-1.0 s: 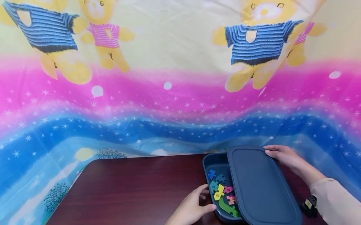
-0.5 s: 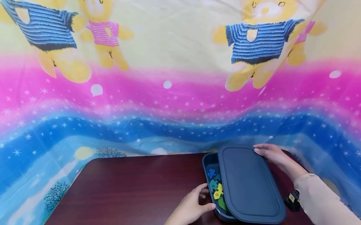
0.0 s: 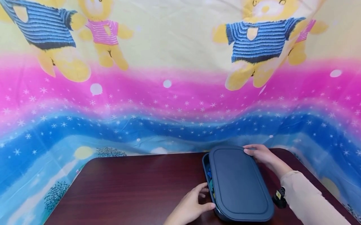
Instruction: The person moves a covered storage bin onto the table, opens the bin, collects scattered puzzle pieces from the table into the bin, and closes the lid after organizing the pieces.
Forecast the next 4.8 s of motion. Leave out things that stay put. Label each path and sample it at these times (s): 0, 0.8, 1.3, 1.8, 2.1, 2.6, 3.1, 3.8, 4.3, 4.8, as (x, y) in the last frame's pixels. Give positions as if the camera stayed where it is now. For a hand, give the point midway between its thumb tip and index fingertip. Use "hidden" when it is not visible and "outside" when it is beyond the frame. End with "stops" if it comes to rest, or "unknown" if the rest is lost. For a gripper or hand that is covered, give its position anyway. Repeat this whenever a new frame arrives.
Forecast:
right hand: (247, 150) (239, 150) (237, 150) (237, 151) (236, 152) (236, 152) (237, 152) (243, 156) (245, 159) (251, 166)

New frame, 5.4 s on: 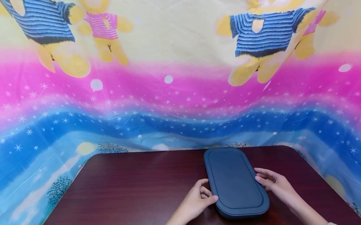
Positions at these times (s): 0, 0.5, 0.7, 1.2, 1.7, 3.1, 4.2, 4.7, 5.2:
left hand: (215, 189) (215, 187) (215, 187) (215, 188) (213, 182) (208, 160) (209, 155) (208, 155) unknown
right hand: (259, 173) (259, 177) (259, 177) (258, 177) (258, 175) (248, 157) (242, 152) (242, 153) unknown

